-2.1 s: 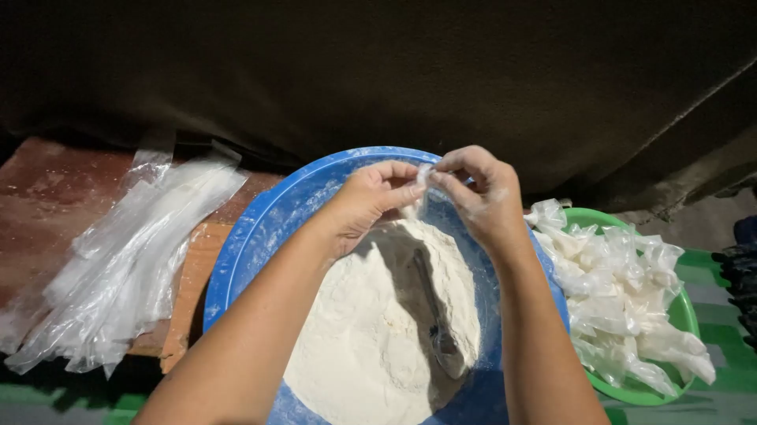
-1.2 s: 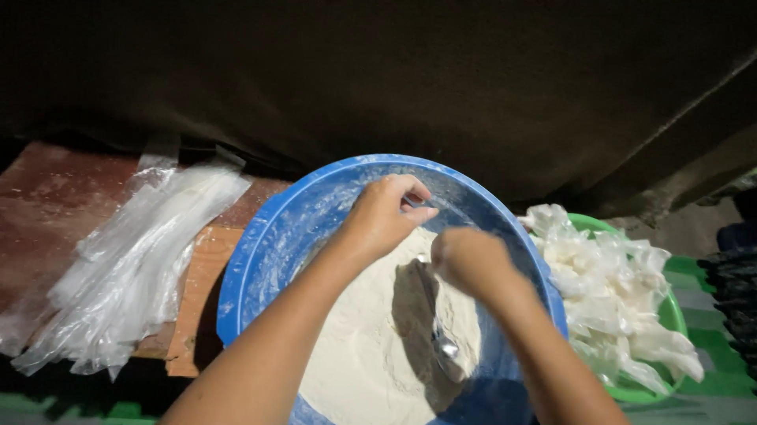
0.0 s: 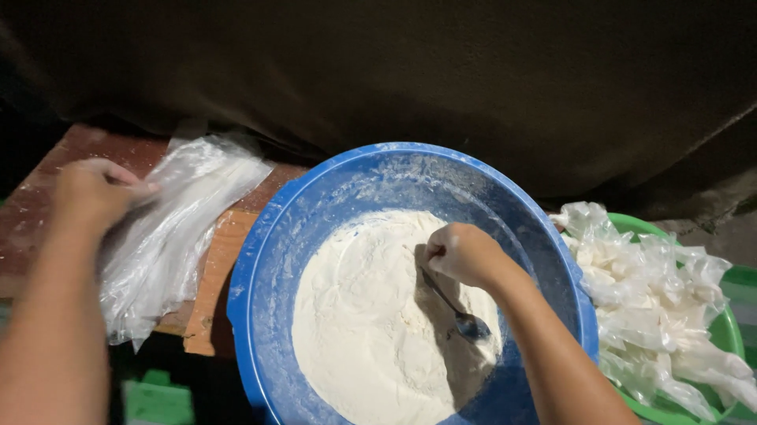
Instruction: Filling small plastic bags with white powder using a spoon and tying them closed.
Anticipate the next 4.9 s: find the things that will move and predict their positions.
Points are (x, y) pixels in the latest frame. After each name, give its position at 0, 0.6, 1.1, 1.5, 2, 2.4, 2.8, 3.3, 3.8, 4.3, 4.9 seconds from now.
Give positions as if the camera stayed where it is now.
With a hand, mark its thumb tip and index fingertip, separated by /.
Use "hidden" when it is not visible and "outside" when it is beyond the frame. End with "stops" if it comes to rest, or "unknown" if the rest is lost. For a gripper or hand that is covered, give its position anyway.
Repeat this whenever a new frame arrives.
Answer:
metal spoon: (453, 307) (457, 311) (449, 273) (452, 277) (457, 239) (471, 232) (519, 197) (512, 189) (502, 186) (527, 182) (464, 248)
small clear plastic bag: hidden hidden hidden hidden (178, 135) (306, 223) (349, 237) (358, 247) (374, 251) (383, 247) (391, 235)
left hand: (160, 193)/(138, 190) (146, 167)/(146, 159) (151, 232)/(137, 214) (152, 238)/(149, 235) (109, 61)/(132, 26) (416, 231)/(425, 206) (402, 237)/(420, 200) (413, 237)/(434, 199) (418, 242)/(440, 194) (418, 235)/(437, 188) (423, 201)/(434, 145)
right hand: (440, 263)/(437, 273) (439, 280)/(447, 272) (440, 239)/(448, 244) (441, 235)/(449, 244) (464, 199)/(463, 220) (488, 187)/(476, 191) (572, 159)/(554, 158) (572, 159)/(553, 155) (561, 157)/(544, 157) (614, 154)/(582, 151) (449, 201)/(446, 204)

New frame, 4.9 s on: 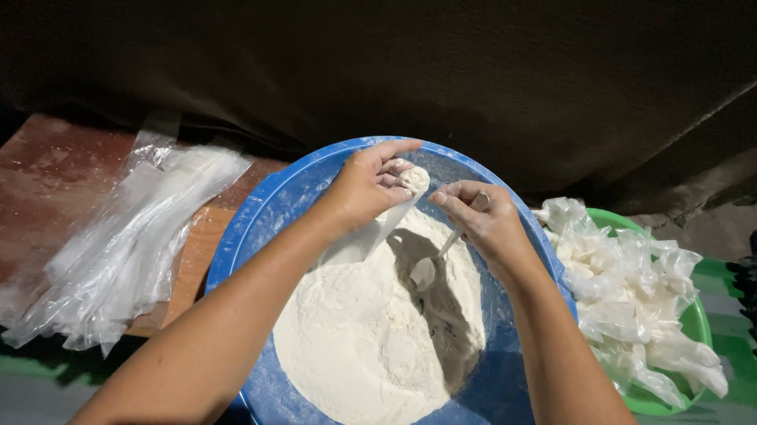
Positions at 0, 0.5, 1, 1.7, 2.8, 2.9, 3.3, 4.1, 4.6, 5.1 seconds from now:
metal spoon: (450, 242) (447, 240) (444, 242) (450, 255) (483, 201) (489, 195) (495, 195) (438, 302) stops
small clear plastic bag: (376, 230) (384, 234) (391, 230) (401, 226) (408, 201) (409, 203) (406, 204) (399, 205) (400, 215) (412, 224)
left hand: (408, 195)/(420, 138) (424, 215)/(433, 158) (417, 203)/(420, 202) (418, 206)/(422, 208) (398, 200)/(402, 201) (396, 194)/(401, 204) (386, 190)/(393, 203) (404, 187)/(408, 179) (407, 202)/(408, 198) (408, 241)/(445, 219)
right hand: (435, 195)/(431, 199) (440, 191)/(441, 198) (434, 194)/(435, 201) (433, 207)/(436, 216) (546, 146)/(523, 152) (570, 142)/(539, 151) (561, 154)/(529, 150) (452, 218)/(432, 177) (422, 219)/(414, 197) (439, 206)/(442, 200)

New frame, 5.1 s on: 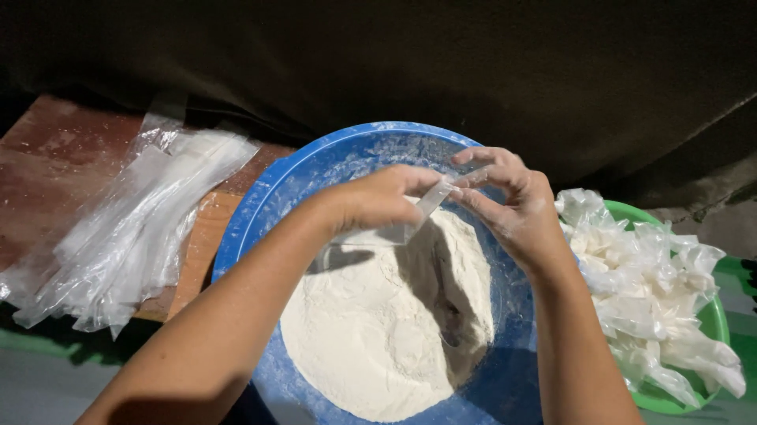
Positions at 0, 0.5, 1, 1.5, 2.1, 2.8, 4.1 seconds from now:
small clear plastic bag: (420, 213) (409, 215) (423, 205) (502, 182) (496, 178) (481, 156) (483, 158)
left hand: (415, 230)/(453, 208) (406, 213)/(409, 218) (423, 217)/(417, 225) (439, 223)/(442, 227) (418, 225)/(424, 191) (476, 171)/(474, 195) (440, 213)/(431, 211)
right hand: (448, 195)/(451, 189) (438, 221)/(436, 163) (444, 187)/(433, 190) (597, 143)/(590, 150) (556, 119)/(548, 118) (527, 88)/(525, 105) (436, 170)/(440, 175)

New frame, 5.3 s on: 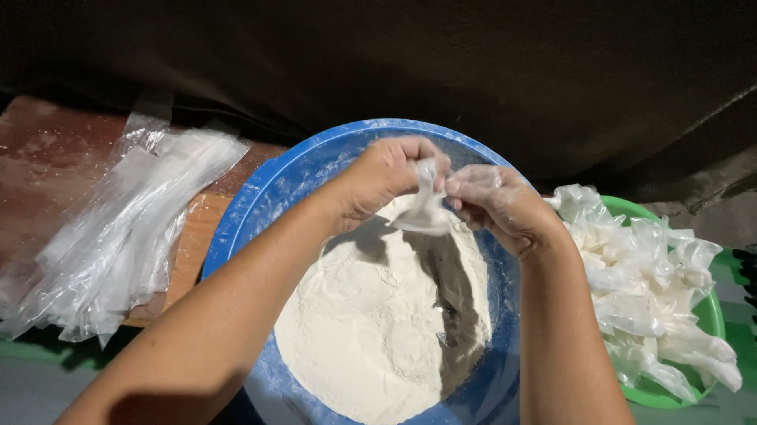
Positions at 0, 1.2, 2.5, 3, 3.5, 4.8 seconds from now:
metal spoon: (444, 301) (444, 301) (444, 301) (444, 301) hidden (448, 268)
small clear plastic bag: (425, 203) (436, 170) (441, 189) (495, 156) hidden hidden
left hand: (444, 165)/(442, 168) (423, 181)/(432, 173) (426, 212)/(432, 187) (483, 146)/(494, 137) (753, 274)/(739, 226) (130, 197)/(68, 180)
right hand: (444, 188)/(448, 191) (432, 187)/(435, 182) (462, 179)/(460, 170) (415, 217)/(420, 198) (398, 216)/(397, 199) (441, 249)/(448, 244)

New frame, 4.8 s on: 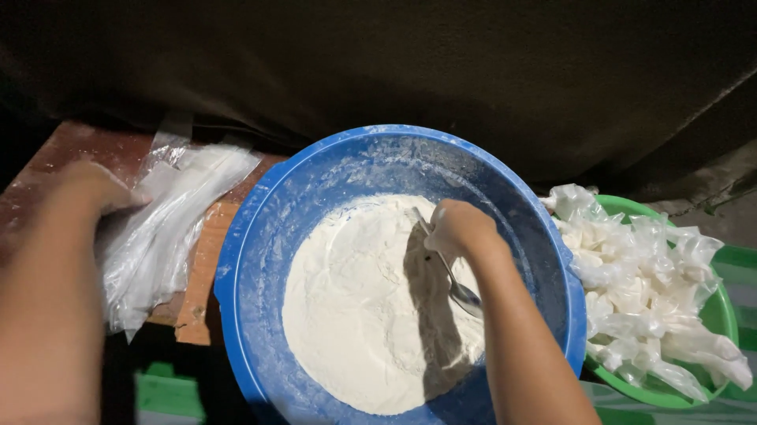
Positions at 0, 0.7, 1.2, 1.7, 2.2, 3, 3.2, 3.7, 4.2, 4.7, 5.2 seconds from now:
metal spoon: (445, 262) (440, 228) (449, 221) (458, 228) (451, 217) (450, 214) (441, 212) (432, 226) (435, 217) (434, 218) (459, 200)
small clear plastic bag: hidden (86, 185) (209, 130) (184, 111) (165, 161) (233, 160) (308, 126) (401, 176) (381, 134) (384, 117) (387, 150)
small clear plastic bag: hidden (29, 240) (107, 202) (109, 167) (102, 175) (90, 187) stops
left hand: (155, 204)/(103, 190) (85, 171)/(65, 177) (226, 103)/(246, 88) (165, 83)/(162, 72) (173, 164)/(175, 146) (243, 155)/(239, 151) (318, 119)/(323, 118) (420, 202)/(410, 179) (362, 164)/(340, 119) (363, 99)/(375, 109) (417, 126)/(407, 122)
right hand: (438, 246)/(445, 240) (438, 207)/(443, 220) (449, 195)/(450, 206) (456, 194)/(456, 211) (451, 189)/(444, 204) (443, 185)/(441, 192) (437, 178)/(441, 186) (432, 185)/(434, 188) (439, 164)/(440, 179) (430, 178)/(425, 173) (483, 144)/(467, 149)

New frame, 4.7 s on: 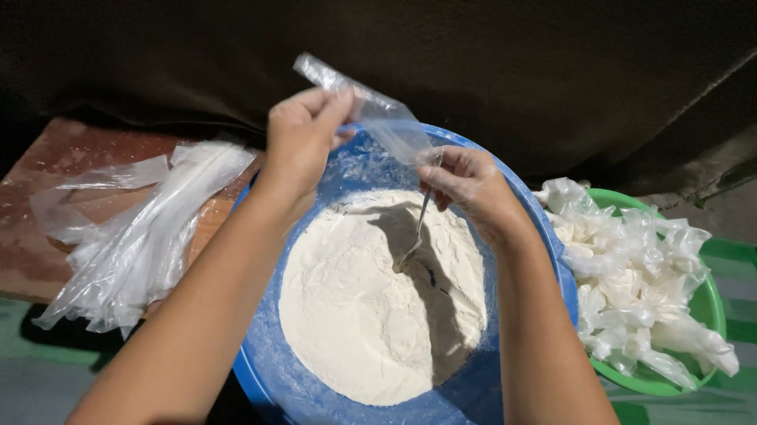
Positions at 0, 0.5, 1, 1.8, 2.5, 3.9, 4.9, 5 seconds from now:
metal spoon: (423, 213) (448, 194) (440, 199) (490, 172) (522, 148) (516, 144) (490, 123) (502, 142)
small clear plastic bag: (373, 112) (375, 144) (366, 180) (363, 193) (364, 201) (371, 204) (370, 199) (371, 197)
left hand: (350, 93)/(363, 104) (405, 120)/(395, 116) (396, 166)/(395, 147) (402, 183)/(389, 168) (403, 186)/(389, 175) (405, 192)/(411, 163) (405, 182)/(413, 159) (406, 179)/(411, 155)
right hand: (420, 172)/(414, 167) (472, 138)/(456, 143) (467, 148)/(454, 155) (557, 118)/(541, 124) (617, 112)/(600, 115) (613, 108)/(592, 114) (612, 100)/(584, 111) (608, 94)/(581, 102)

